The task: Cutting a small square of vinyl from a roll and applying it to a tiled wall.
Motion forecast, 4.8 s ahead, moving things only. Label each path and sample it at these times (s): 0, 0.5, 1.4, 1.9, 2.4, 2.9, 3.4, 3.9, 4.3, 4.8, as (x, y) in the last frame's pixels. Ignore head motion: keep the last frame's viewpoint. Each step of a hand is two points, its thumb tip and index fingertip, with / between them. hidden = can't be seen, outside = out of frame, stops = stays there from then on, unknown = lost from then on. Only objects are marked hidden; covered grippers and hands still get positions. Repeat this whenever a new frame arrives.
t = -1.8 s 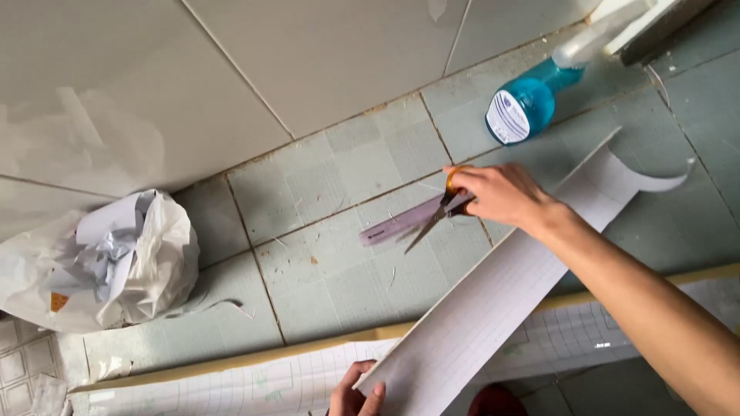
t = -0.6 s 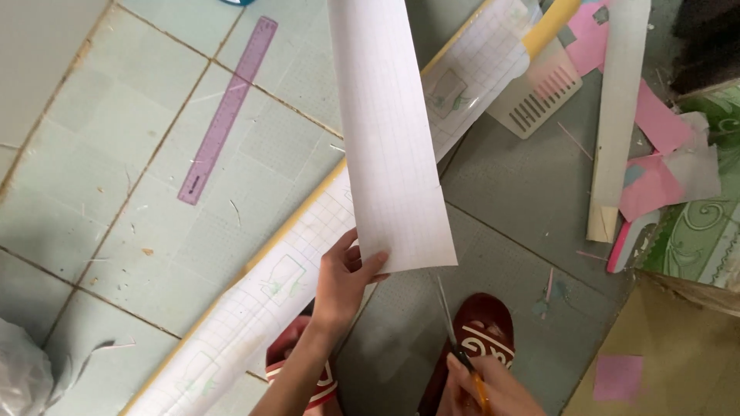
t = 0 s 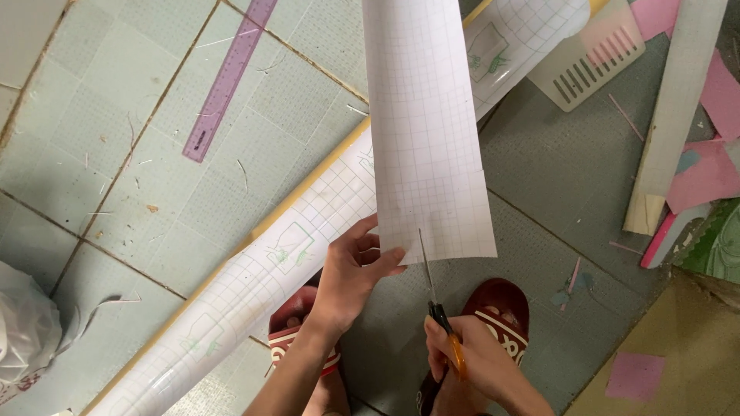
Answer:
orange and black scissors: (436, 307) (431, 306) (425, 299) (422, 300) (420, 297) stops
white grid-backed vinyl strip: (424, 127) (424, 131) (421, 132) (422, 125) (420, 123) (418, 118) (417, 116) (418, 115) (417, 111) (415, 105)
left hand: (402, 250)/(401, 217) (404, 252)/(398, 225) (402, 255)/(397, 229) stops
right hand: (419, 316)/(436, 364) (419, 314)/(436, 361) (412, 306)/(430, 355) (407, 305)/(425, 349) (404, 305)/(425, 345) stops

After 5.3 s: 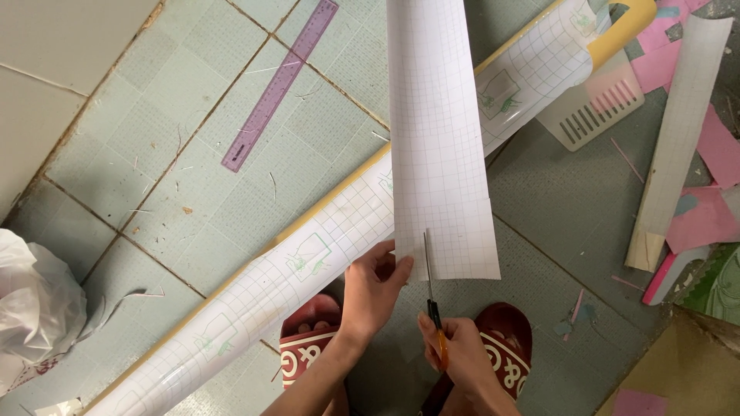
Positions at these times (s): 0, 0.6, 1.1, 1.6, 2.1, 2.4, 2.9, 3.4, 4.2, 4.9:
left hand: (408, 259)/(413, 255) (417, 177)/(418, 177) (423, 191)/(420, 193) (421, 193)/(419, 192) (419, 193)/(418, 193) (421, 195)/(419, 193) (420, 196)/(419, 193) (422, 198)/(419, 196) stops

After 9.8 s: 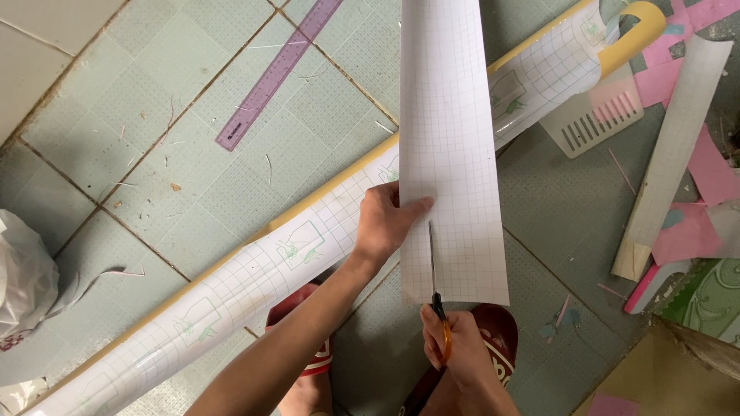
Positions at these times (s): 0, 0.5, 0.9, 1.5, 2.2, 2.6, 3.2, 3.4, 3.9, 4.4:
orange and black scissors: (437, 298) (445, 341) (549, 296) (475, 223) (450, 254) (421, 217) (340, 264) (314, 279) (347, 258) (309, 296)
white grid-backed vinyl strip: (447, 148) (440, 142) (421, 141) (410, 143) (395, 157) (301, 141) (261, 124) (261, 124) (261, 124) (281, 130)
left hand: (431, 199)/(429, 197) (419, 196)/(425, 199) (388, 247)/(404, 185) (358, 249)/(352, 191) (357, 287)/(356, 253) (174, 306)/(195, 219) (173, 268)/(151, 288) (199, 260)/(173, 283) (235, 249)/(175, 264) (189, 271)/(182, 256)
right hand: (419, 303)/(439, 350) (438, 348)/(449, 379) (516, 302)/(504, 322) (434, 242)/(447, 262) (422, 272)/(431, 293) (396, 249)/(395, 265) unknown

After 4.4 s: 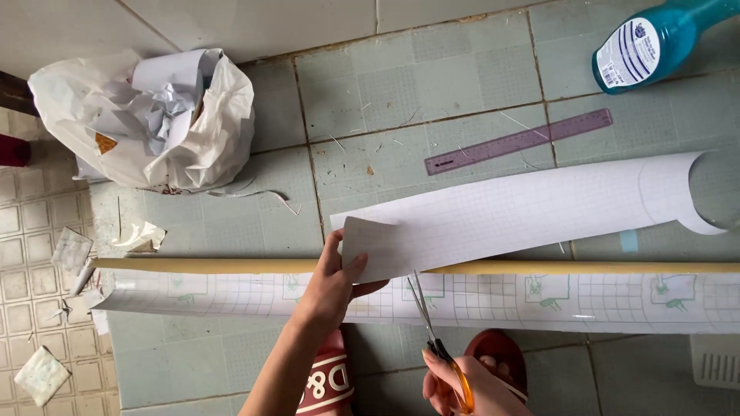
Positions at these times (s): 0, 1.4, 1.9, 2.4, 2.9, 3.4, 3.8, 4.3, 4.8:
orange and black scissors: (436, 344) (418, 351) (416, 350) (416, 351) (414, 351) (413, 349) (410, 349) (414, 355) (418, 366)
white grid-backed vinyl strip: (520, 211) (486, 243) (479, 245) (476, 246) (475, 245) (474, 244) (472, 243) (468, 248) (471, 257)
left hand: (365, 256)/(360, 237) (374, 314)/(365, 306) (372, 326)/(358, 308) (371, 327)/(356, 308) (369, 327)/(355, 307) (368, 327)/(354, 310) (366, 330)/(353, 313) (336, 293)/(327, 316) (341, 301)/(336, 325)
right hand: (421, 352)/(429, 404) (400, 363)/(426, 404) (399, 367)/(424, 404) (400, 367)/(426, 406) (400, 366)/(424, 404) (400, 366)/(421, 407) (398, 363)/(418, 406) (401, 372)/(424, 413) (405, 386)/outside

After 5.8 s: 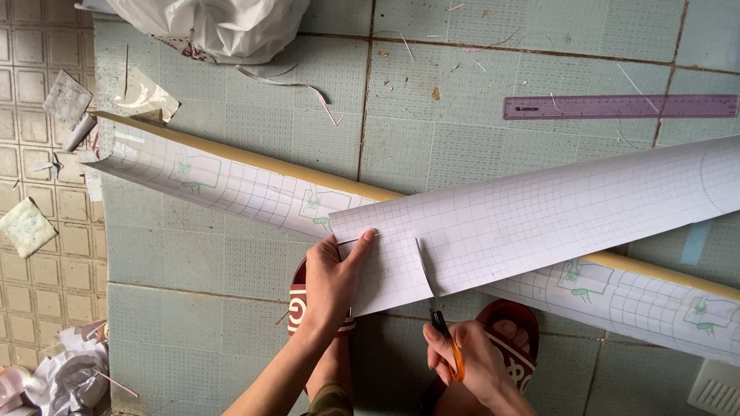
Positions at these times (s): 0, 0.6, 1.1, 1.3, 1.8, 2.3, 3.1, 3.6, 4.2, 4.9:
orange and black scissors: (437, 314) (436, 315) (433, 312) (432, 314) (434, 310) (431, 304) (431, 308) (473, 342) (513, 294) (502, 326)
white grid-backed vinyl strip: (538, 220) (538, 219) (535, 216) (536, 219) (532, 213) (533, 216) (535, 217) (550, 209) stops
small white vinyl square: hidden hidden hidden hidden hidden hidden (383, 275) (367, 297) (435, 315) (433, 366)
left hand: (371, 234)/(371, 244) (371, 235)/(365, 256) (368, 235)/(370, 247) (368, 237)/(368, 249) (368, 237)/(365, 254) (367, 238)/(370, 245) (367, 237)/(369, 248) (354, 257)/(352, 257) (431, 333)/(426, 268) (447, 324)/(423, 329)
right hand: (420, 327)/(433, 374) (419, 331)/(432, 371) (416, 328)/(431, 369) (416, 330)/(431, 370) (414, 323)/(433, 369) (412, 319)/(431, 363) (416, 326)/(430, 365) (463, 366)/(457, 391) (473, 314)/(474, 322) (471, 363)/(494, 370)

